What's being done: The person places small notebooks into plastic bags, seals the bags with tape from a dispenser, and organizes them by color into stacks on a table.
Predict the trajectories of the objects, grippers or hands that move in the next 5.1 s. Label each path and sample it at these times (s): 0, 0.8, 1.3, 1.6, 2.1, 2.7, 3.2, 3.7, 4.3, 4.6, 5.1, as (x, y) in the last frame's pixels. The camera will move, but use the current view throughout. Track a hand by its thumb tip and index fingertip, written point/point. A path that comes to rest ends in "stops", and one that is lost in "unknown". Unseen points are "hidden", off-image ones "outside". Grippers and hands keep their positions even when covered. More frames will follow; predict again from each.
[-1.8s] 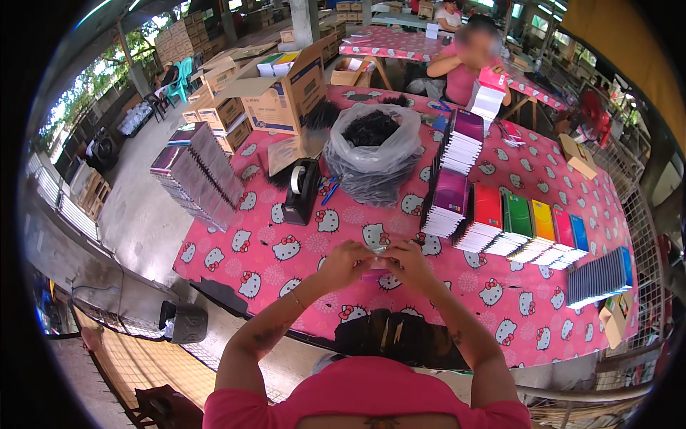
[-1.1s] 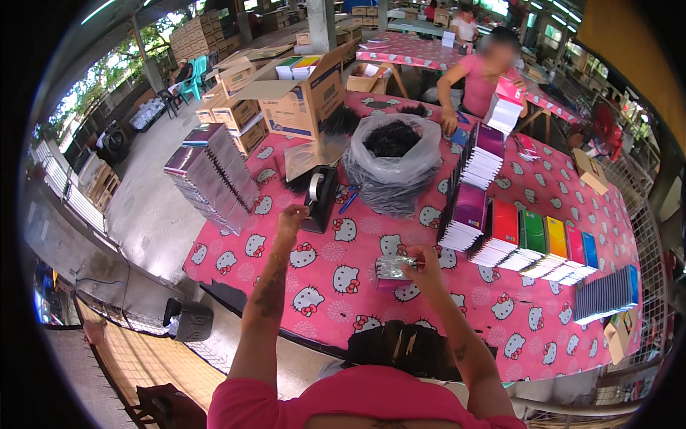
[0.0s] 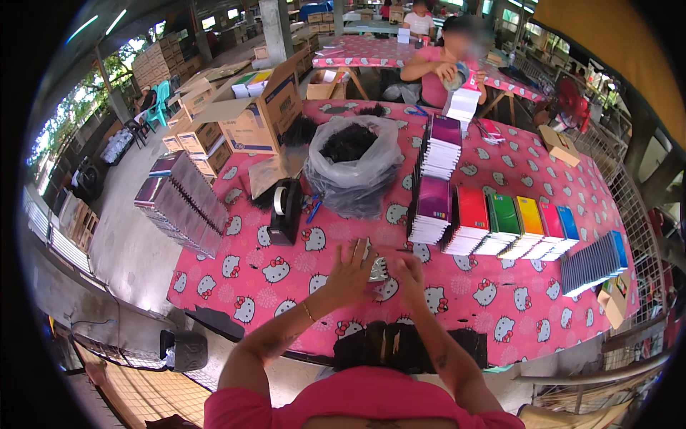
plastic-wrapped notebook pack: (375, 268) (374, 276) (362, 276) (371, 275) stops
left hand: (379, 283)/(371, 250) (311, 237)/(309, 231) (267, 243)/(267, 240) (329, 263)/(333, 255) (357, 269)/(364, 262) (369, 271)/(372, 252) (372, 295)/(379, 267) (363, 286)/(368, 276) (298, 225)/(286, 215) (280, 219)/(279, 220) (284, 231)/(281, 232)
right hand: (395, 266)/(401, 255) (389, 264)/(395, 242) (349, 290)/(351, 275) (355, 287)/(360, 270) (384, 297)/(389, 273) (384, 265)/(378, 252) (384, 291)/(381, 266) (382, 284)/(380, 275) (381, 271)/(385, 251) stops

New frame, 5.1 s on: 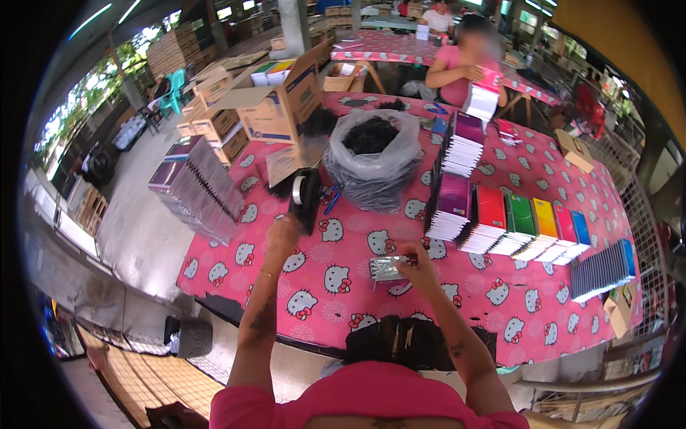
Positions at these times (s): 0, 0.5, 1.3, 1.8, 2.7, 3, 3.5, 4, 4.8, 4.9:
plastic-wrapped notebook pack: (389, 269) (386, 268) (205, 272) (204, 253) stops
stack of clear plastic sheets: (289, 163) (289, 163) (289, 163) (280, 161) (406, 286) (406, 302) (393, 301) (392, 297) (392, 303) (388, 297)
left hand: (298, 222)/(295, 223) (384, 263)/(387, 258) (205, 271)/(197, 285) (279, 183)/(276, 168) (380, 310)/(385, 310) (375, 303)/(382, 301) (390, 293)/(393, 291) (406, 307)/(407, 289) (379, 282)/(383, 278) (368, 274)/(370, 269)
right hand: (398, 262)/(402, 248) (395, 265)/(402, 243) (370, 304)/(370, 290) (367, 308)/(367, 296) (440, 287)/(423, 282) (451, 288)/(428, 279) (415, 292)/(414, 278) (411, 294)/(404, 281) (410, 310)/(415, 296) (415, 311)/(417, 299)

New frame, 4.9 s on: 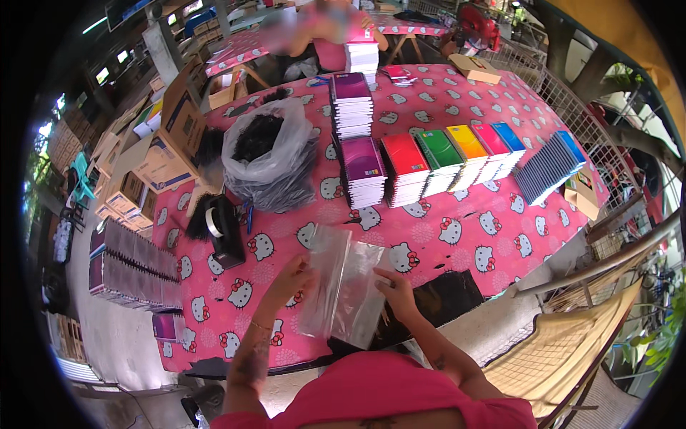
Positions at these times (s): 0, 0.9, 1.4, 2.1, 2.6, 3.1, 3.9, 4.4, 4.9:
stack of clear plastic sheets: (343, 286) (315, 288) stops
blue spiral notebook: (507, 136) (507, 136) (509, 141) (492, 229) (492, 229) hidden hidden hidden hidden
pink spiral notebook: (489, 139) (489, 139) (488, 140) (471, 238) hidden hidden hidden hidden hidden
yellow spiral notebook: (465, 142) (465, 142) (465, 142) (474, 143) (489, 238) (489, 238) hidden hidden hidden
green spiral notebook: (438, 148) (438, 148) (438, 148) (467, 141) (497, 240) (580, 195) (580, 195) hidden hidden
red spiral notebook: (403, 153) (403, 153) (403, 153) (403, 153) (403, 153) (464, 177) (518, 211) stops
left hand: (314, 273)/(314, 267) (386, 218)/(385, 195) (495, 157)/(497, 146) (446, 170)/(445, 154) (469, 226)/(461, 224) (456, 224)/(462, 204) (446, 171)/(441, 158) (405, 166)/(390, 162) (371, 177)/(374, 161)
right hand: (378, 286)/(374, 273) (480, 221)/(488, 202) (520, 166)/(519, 156) (475, 173)/(470, 159) (475, 184)/(474, 168) (485, 221)/(480, 212) (493, 202)/(494, 192) (497, 169)/(502, 145) (480, 198)/(481, 179)

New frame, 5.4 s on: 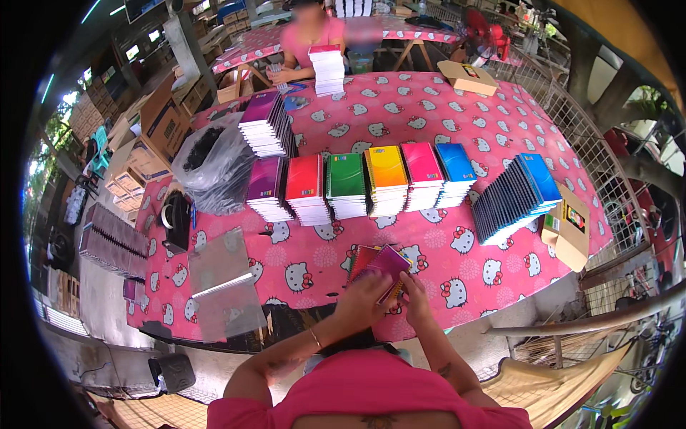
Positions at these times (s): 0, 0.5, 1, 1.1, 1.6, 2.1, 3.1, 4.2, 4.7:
bundle of assorted spiral notebooks: (381, 272) (337, 282) (285, 281) (284, 283) (285, 286) (210, 283) (233, 271) (222, 272) (222, 272)
clear plastic wrapping sheet: hidden hidden hidden hidden hidden hidden (231, 255) (227, 281) (225, 267)
purple spiral notebook: (386, 268) (332, 281) hidden hidden hidden hidden hidden hidden hidden
left hand: (383, 293)/(383, 271) (313, 307)/(313, 283) (295, 298)/(278, 262) (292, 300)/(279, 261) (294, 302)/(274, 262) (195, 272)/(198, 279) (211, 273)/(215, 275) (211, 310)/(210, 304) (205, 272)/(207, 269)
right hand: (403, 273)/(400, 271) (341, 275)/(339, 274) (282, 299)/(303, 262) (284, 300)/(303, 262) (284, 293)/(299, 265) (244, 289)/(241, 260) (260, 277)/(262, 272) (261, 306)/(260, 302) (225, 300)/(221, 282)

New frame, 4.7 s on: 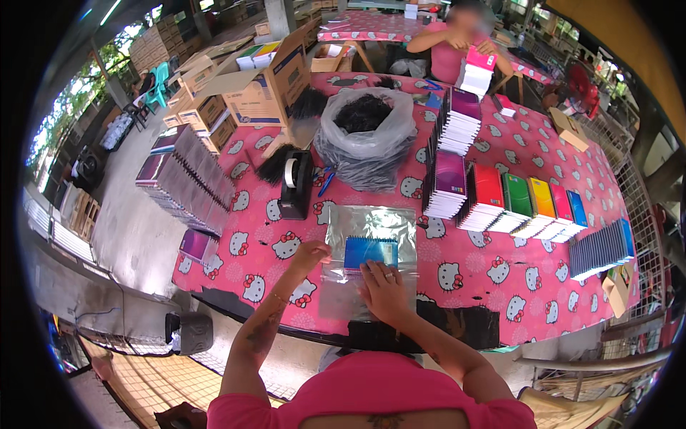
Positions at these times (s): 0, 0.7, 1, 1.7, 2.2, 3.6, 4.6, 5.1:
bundle of assorted spiral notebooks: (371, 255) (372, 255) (373, 255) (374, 255) (375, 255) (369, 256) (383, 265) (366, 263)
clear plastic wrapping sheet: (369, 251) (375, 243) (375, 243) (372, 258) (375, 257) (370, 258) (382, 263) (364, 259)
left hand: (328, 249)/(330, 246) (374, 219)/(373, 214) (372, 224)/(378, 211) (371, 271)/(374, 257) (351, 274)/(352, 255) (372, 276)/(364, 265) (293, 206)/(296, 207) (349, 246)/(356, 236)
right hand: (365, 288)/(367, 268) (366, 290)/(366, 267) (369, 289)/(367, 267) (370, 285)/(371, 262) (386, 277)/(385, 263) (375, 261)/(376, 244) (370, 264)/(370, 245) (360, 265)/(361, 244)

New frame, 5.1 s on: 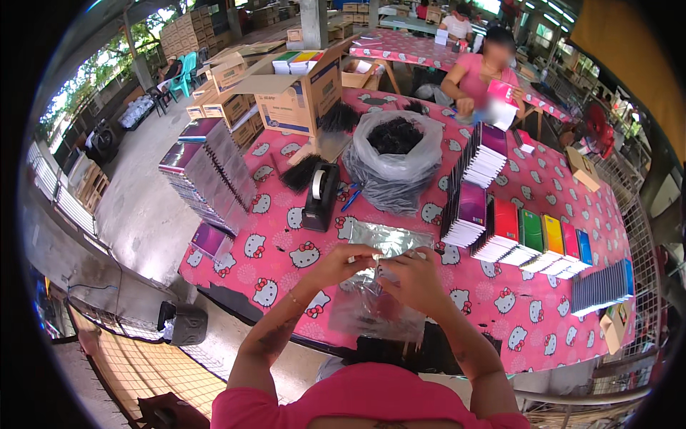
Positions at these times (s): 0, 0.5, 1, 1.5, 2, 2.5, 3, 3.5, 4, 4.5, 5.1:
bundle of assorted spiral notebooks: (386, 281) (396, 279) (396, 275) (392, 282) (397, 275) (401, 275) (388, 276) (406, 271) (404, 284) stops
clear plastic wrapping sheet: (385, 277) (396, 277) (396, 272) (392, 279) (397, 273) (401, 271) (389, 273) (406, 271) (404, 283) stops
left hand: (370, 263)/(378, 254) (394, 262)/(400, 256) (390, 262)/(387, 245) (390, 272)/(390, 261) (325, 217)/(313, 209) (304, 217)/(303, 217) (382, 258)/(385, 257) (400, 280)/(384, 256) (311, 211)/(310, 211) (348, 255)/(352, 248) (388, 272)/(392, 268)
right hand: (380, 282)/(384, 262) (408, 293)/(403, 269) (401, 260)/(395, 241) (403, 275)/(402, 261) (397, 266)/(406, 239) (404, 268)/(412, 243) (395, 268)/(402, 244) (400, 296)/(386, 296) (405, 291)/(417, 259) (387, 294)/(396, 274) (439, 259)/(440, 239)

